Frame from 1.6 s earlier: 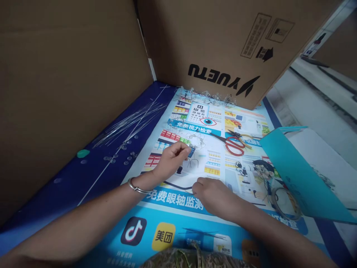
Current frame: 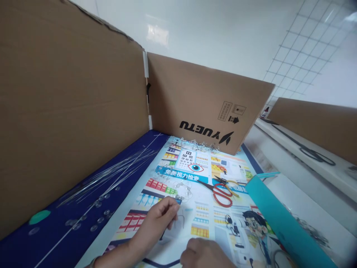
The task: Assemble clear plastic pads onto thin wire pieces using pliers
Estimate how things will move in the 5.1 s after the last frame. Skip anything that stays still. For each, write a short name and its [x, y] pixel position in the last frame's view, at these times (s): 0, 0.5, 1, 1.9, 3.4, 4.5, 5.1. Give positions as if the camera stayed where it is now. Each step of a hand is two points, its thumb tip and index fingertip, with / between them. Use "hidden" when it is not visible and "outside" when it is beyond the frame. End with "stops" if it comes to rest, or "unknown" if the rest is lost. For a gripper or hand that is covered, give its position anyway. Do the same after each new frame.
yellow-handled needle-nose pliers: [223, 182] [223, 182] [215, 189] [190, 208] [187, 209] [186, 215] [187, 217]
thin bent wire piece: [180, 220] [180, 222] [175, 215] [180, 216] [172, 205] [172, 208] [173, 209]
left hand: [148, 202]/[144, 212] [145, 196]/[142, 206] [144, 198]/[141, 205] [151, 216]/[147, 223] [145, 201]/[143, 213] stops

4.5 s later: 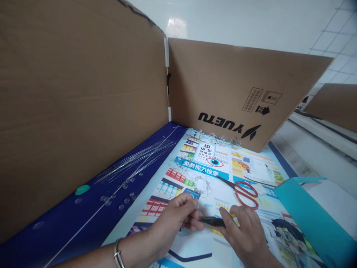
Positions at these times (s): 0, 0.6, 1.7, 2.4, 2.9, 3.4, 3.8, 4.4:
yellow-handled needle-nose pliers: [218, 222] [219, 224] [221, 227] [219, 225] [219, 228] [220, 230] [224, 234] [220, 230]
thin bent wire piece: [201, 210] [202, 212] [205, 215] [204, 212] [205, 215] [205, 217] [207, 221] [206, 217]
left hand: [168, 196]/[162, 207] [167, 199]/[163, 209] [170, 201]/[168, 215] [172, 203]/[169, 216] [174, 204]/[170, 218] [175, 205]/[169, 220] [177, 206]/[170, 221] [174, 204]/[170, 218]
right hand: [188, 224]/[189, 208] [189, 224]/[190, 210] [190, 227]/[192, 215] [190, 226]/[192, 215] [191, 227]/[192, 216] [191, 228]/[192, 216] [191, 227]/[195, 217] [189, 227]/[192, 216]

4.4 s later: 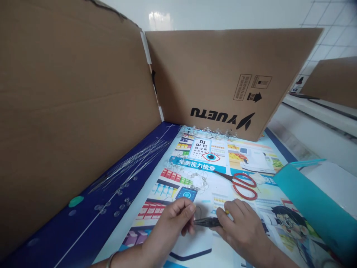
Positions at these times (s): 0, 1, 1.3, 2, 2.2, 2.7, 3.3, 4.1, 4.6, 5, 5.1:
yellow-handled needle-nose pliers: [214, 223] [211, 220] [212, 220] [211, 221] [211, 221] [215, 215] [217, 213] [207, 223] stops
thin bent wire piece: [199, 211] [194, 209] [194, 210] [193, 211] [193, 212] [194, 208] [191, 207] [192, 211] stops
left hand: [165, 201]/[163, 216] [162, 202]/[160, 216] [161, 200]/[160, 214] [160, 206]/[159, 220] [160, 208]/[159, 222] [161, 203]/[164, 213] [158, 199]/[156, 209] [160, 208]/[158, 217] [160, 212]/[158, 219] [162, 212]/[158, 220] [163, 212]/[159, 221]
right hand: [183, 223]/[187, 211] [183, 223]/[185, 212] [181, 224]/[183, 213] [180, 226]/[185, 223] [179, 227]/[184, 224] [183, 219]/[189, 217] [186, 216]/[188, 204] [182, 226]/[180, 214] [181, 226]/[180, 215] [181, 228]/[180, 216] [180, 230]/[180, 218]

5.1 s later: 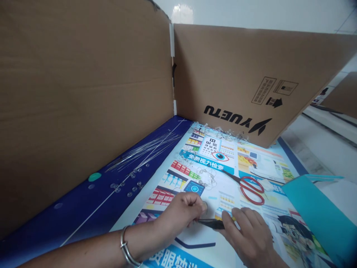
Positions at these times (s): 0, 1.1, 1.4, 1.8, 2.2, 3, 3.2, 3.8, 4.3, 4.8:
yellow-handled needle-nose pliers: [218, 225] [222, 226] [220, 228] [222, 226] [222, 226] [217, 229] [217, 228] [217, 225] [223, 233] [219, 230]
left hand: [177, 205]/[172, 213] [179, 204]/[173, 214] [180, 208]/[173, 216] [179, 203]/[172, 213] [178, 200]/[172, 211] [177, 204]/[169, 214] [174, 203]/[170, 213] stops
right hand: [190, 225]/[191, 214] [191, 223]/[194, 213] [190, 226]/[193, 216] [187, 225]/[193, 216] [187, 226]/[193, 217] [186, 230]/[191, 220] [185, 231]/[190, 222] [185, 232]/[189, 224] [193, 237]/[196, 223] [186, 235]/[189, 218]

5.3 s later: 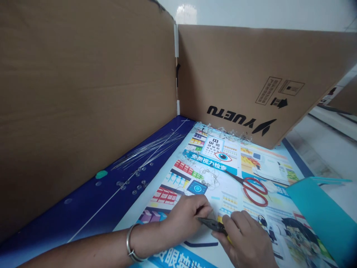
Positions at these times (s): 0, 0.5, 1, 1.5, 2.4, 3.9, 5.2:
yellow-handled needle-nose pliers: [218, 227] [226, 231] [226, 230] [225, 229] [223, 229] [234, 228] [233, 226]
left hand: [174, 208]/[171, 217] [178, 199]/[174, 210] [179, 201]/[175, 212] [178, 203]/[175, 213] [179, 203]/[175, 213] [175, 196]/[173, 204] [178, 202]/[177, 207]
right hand: [187, 230]/[191, 221] [193, 232]/[197, 222] [192, 231]/[196, 221] [192, 231]/[195, 221] [190, 233]/[193, 226] [199, 227]/[202, 219] [197, 223]/[199, 220]

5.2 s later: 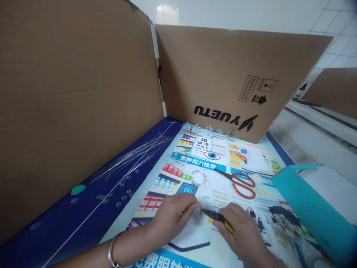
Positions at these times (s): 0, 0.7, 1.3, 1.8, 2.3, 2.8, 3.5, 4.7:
yellow-handled needle-nose pliers: [219, 217] [224, 214] [226, 215] [232, 211] [224, 225] [224, 224] [223, 222] [218, 217]
left hand: [165, 202]/[165, 208] [165, 199]/[165, 205] [160, 209]/[160, 215] [160, 212]/[158, 218] [162, 202]/[162, 205] [159, 201]/[160, 205] [162, 202]/[161, 208] [168, 196]/[165, 208]
right hand: [186, 220]/[188, 217] [191, 214]/[195, 215] [194, 214]/[198, 213] [201, 210]/[204, 209] [191, 224]/[197, 226] [191, 224]/[197, 231] [190, 222]/[197, 234] [191, 219]/[191, 207]

